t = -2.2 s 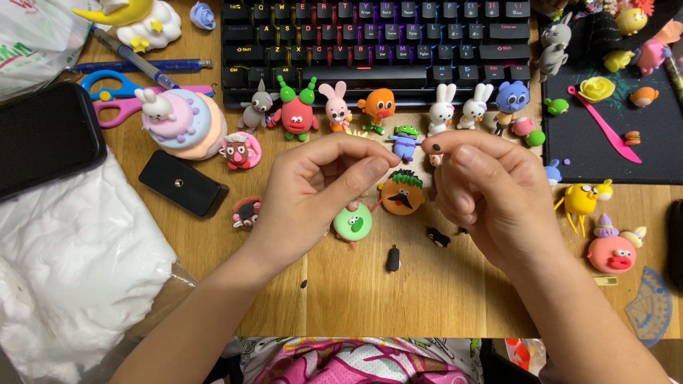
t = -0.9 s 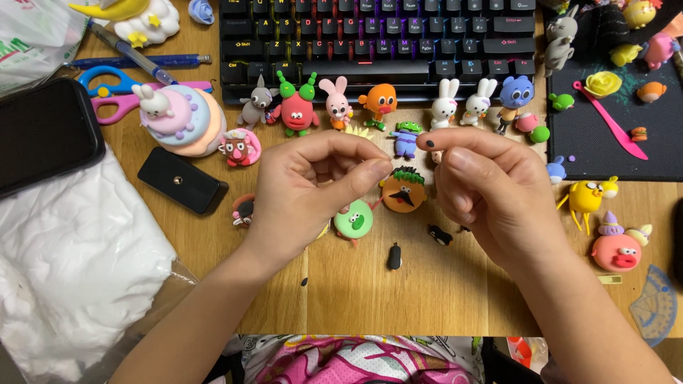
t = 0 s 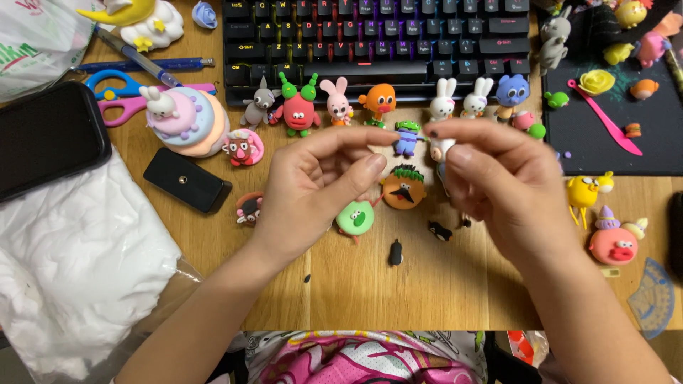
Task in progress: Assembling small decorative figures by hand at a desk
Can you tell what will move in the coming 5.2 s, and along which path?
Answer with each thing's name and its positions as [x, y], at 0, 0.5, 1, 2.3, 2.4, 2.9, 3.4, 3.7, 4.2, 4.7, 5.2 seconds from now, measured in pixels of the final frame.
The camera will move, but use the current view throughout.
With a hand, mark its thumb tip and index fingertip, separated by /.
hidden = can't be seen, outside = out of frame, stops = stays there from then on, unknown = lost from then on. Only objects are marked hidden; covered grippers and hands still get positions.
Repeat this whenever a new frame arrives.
black and white clay penguin: [396, 253] [396, 253] [395, 252] [412, 274] [412, 275] [412, 279] [412, 279] [442, 308] [449, 319] [438, 311] [437, 310]
tiny black clay piece: [433, 134] [472, 268] [463, 275] hidden hidden hidden hidden hidden hidden hidden hidden
tiny black clay piece: hidden hidden hidden [379, 267] [379, 267] [376, 269] [377, 273] [411, 301] [431, 323] hidden hidden
left hand: [380, 164]/[394, 139] [402, 293]/[401, 255] [400, 274]/[393, 247] [411, 315]/[377, 260] [410, 315]/[377, 260] [411, 318]/[374, 264] [413, 321]/[376, 268] [439, 347]/[411, 298] [447, 364]/[427, 318] outside/[439, 346] [437, 373]/[434, 346]
right hand: [452, 153]/[432, 133] [479, 303]/[475, 262] [467, 311]/[465, 270] [428, 342]/[443, 307] [428, 341]/[443, 307] [422, 339]/[438, 308] [424, 336]/[445, 296] [468, 319]/[439, 302] [477, 336]/[447, 322] [462, 321]/[437, 308] [460, 319]/[439, 308]

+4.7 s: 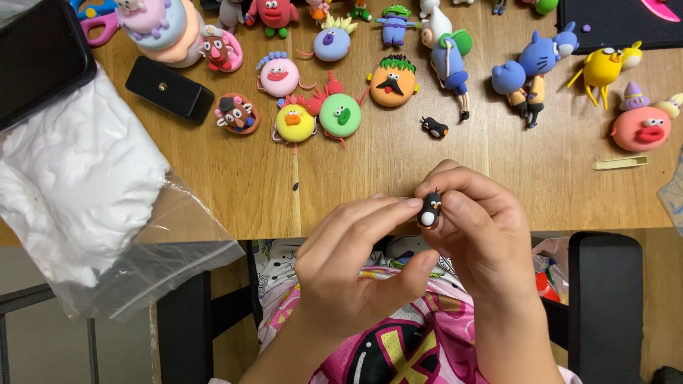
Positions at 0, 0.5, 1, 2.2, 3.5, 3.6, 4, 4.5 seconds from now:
black and white clay penguin: [430, 209] [430, 210] [421, 216] [424, 215] [414, 198] [414, 194] [408, 190] [408, 191]
left hand: [431, 249]/[413, 208] [410, 234]/[409, 209] [404, 224]/[403, 221] [400, 244]/[401, 218] [396, 232]/[389, 198] [389, 216]/[383, 188] [399, 201]/[386, 168] [398, 205]/[386, 174]
right hand: [448, 197]/[423, 194] [446, 196]/[425, 194] [436, 206]/[412, 203] [439, 202]/[413, 200] [425, 187]/[399, 187] [427, 183]/[401, 181] [421, 181]/[397, 179] [421, 184]/[397, 174]

